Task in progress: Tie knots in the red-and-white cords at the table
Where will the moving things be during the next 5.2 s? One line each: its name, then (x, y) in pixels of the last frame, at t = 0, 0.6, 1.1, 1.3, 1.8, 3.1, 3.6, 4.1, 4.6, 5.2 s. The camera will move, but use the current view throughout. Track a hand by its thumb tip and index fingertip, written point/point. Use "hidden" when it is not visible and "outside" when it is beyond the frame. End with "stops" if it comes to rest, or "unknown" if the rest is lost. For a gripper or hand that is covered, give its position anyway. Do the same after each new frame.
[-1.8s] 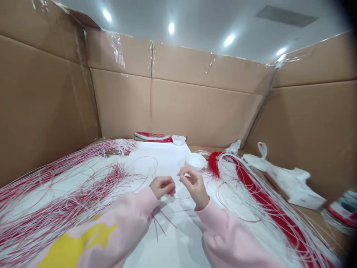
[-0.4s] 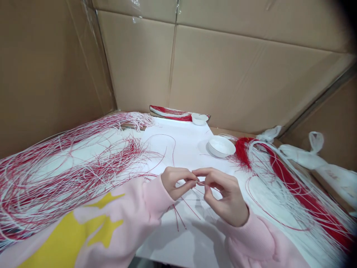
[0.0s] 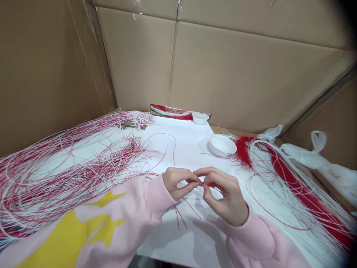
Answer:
thin red-and-white cord: (201, 183) (200, 182) (197, 180) (204, 178) (205, 175) (217, 172) (204, 174) (204, 176) stops
left hand: (198, 184)/(203, 187) (198, 181)/(199, 183) (196, 179)/(196, 183) (194, 177)/(194, 180) (195, 178)/(196, 177) (216, 180)/(208, 181) (200, 172)/(198, 168) (202, 177)/(200, 173) stops
right hand: (206, 189)/(207, 194) (203, 185)/(202, 188) (201, 184)/(198, 182) (216, 181)/(218, 184) (211, 176)/(209, 178) (217, 171)/(217, 176) (210, 182)/(211, 185) (209, 184)/(208, 185) stops

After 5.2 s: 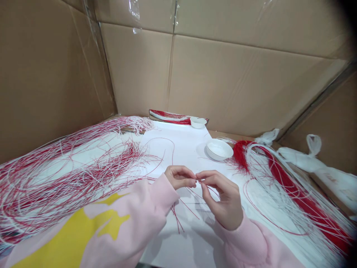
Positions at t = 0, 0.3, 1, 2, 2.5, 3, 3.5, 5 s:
left hand: (197, 183)/(194, 179) (197, 184)/(194, 179) (197, 182)/(196, 178) (192, 173)/(191, 171) (194, 177)/(193, 175) (194, 178)/(193, 176) (197, 181)/(195, 178) (195, 175)/(191, 177)
right hand: (203, 187)/(202, 190) (202, 188)/(200, 190) (203, 187)/(202, 189) (203, 185)/(200, 187) (203, 185)/(200, 186) (203, 186)/(200, 186) (203, 185)/(198, 186) (208, 186)/(209, 187)

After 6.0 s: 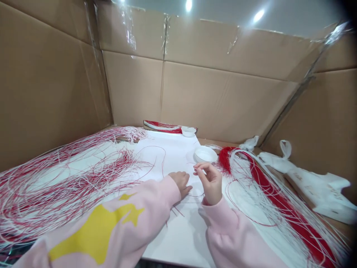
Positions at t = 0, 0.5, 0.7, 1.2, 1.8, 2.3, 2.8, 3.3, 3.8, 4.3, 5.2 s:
thin red-and-white cord: (196, 170) (197, 170) (196, 169) (195, 171) (185, 180) (185, 179) (185, 180) (185, 181) (184, 181) stops
right hand: (198, 169)/(198, 171) (197, 169)/(197, 172) (197, 169)/(197, 172) (196, 171)/(196, 174) (188, 186)/(188, 188) (188, 186)/(188, 188) (188, 186)/(188, 188) (188, 187)/(187, 188) (186, 186)/(185, 187) (186, 184)/(183, 187) (184, 183)/(182, 183)

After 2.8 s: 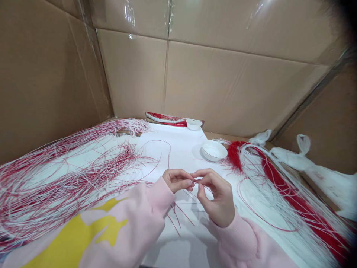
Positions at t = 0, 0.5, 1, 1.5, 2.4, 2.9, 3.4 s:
thin red-and-white cord: (196, 181) (195, 181) (194, 182) (193, 182) (192, 180) (192, 182) (192, 173)
left hand: (194, 183)/(192, 181) (193, 183)/(192, 181) (192, 182)/(191, 182) (192, 182)/(192, 182) (192, 180)/(190, 181) (193, 181)/(190, 183) (180, 165)/(177, 169)
right hand: (199, 188)/(199, 190) (199, 188)/(199, 191) (197, 188)/(197, 190) (197, 186)/(195, 190) (195, 184)/(193, 185) (195, 185)/(194, 186) (202, 188)/(203, 187)

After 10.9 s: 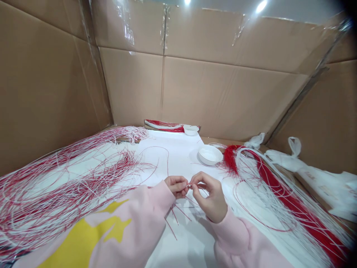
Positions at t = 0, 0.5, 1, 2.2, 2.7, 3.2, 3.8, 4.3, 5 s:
left hand: (187, 184)/(187, 187) (188, 183)/(187, 186) (188, 182)/(187, 181) (185, 180)/(183, 177) (186, 182)/(183, 179) (187, 183)/(184, 179) stops

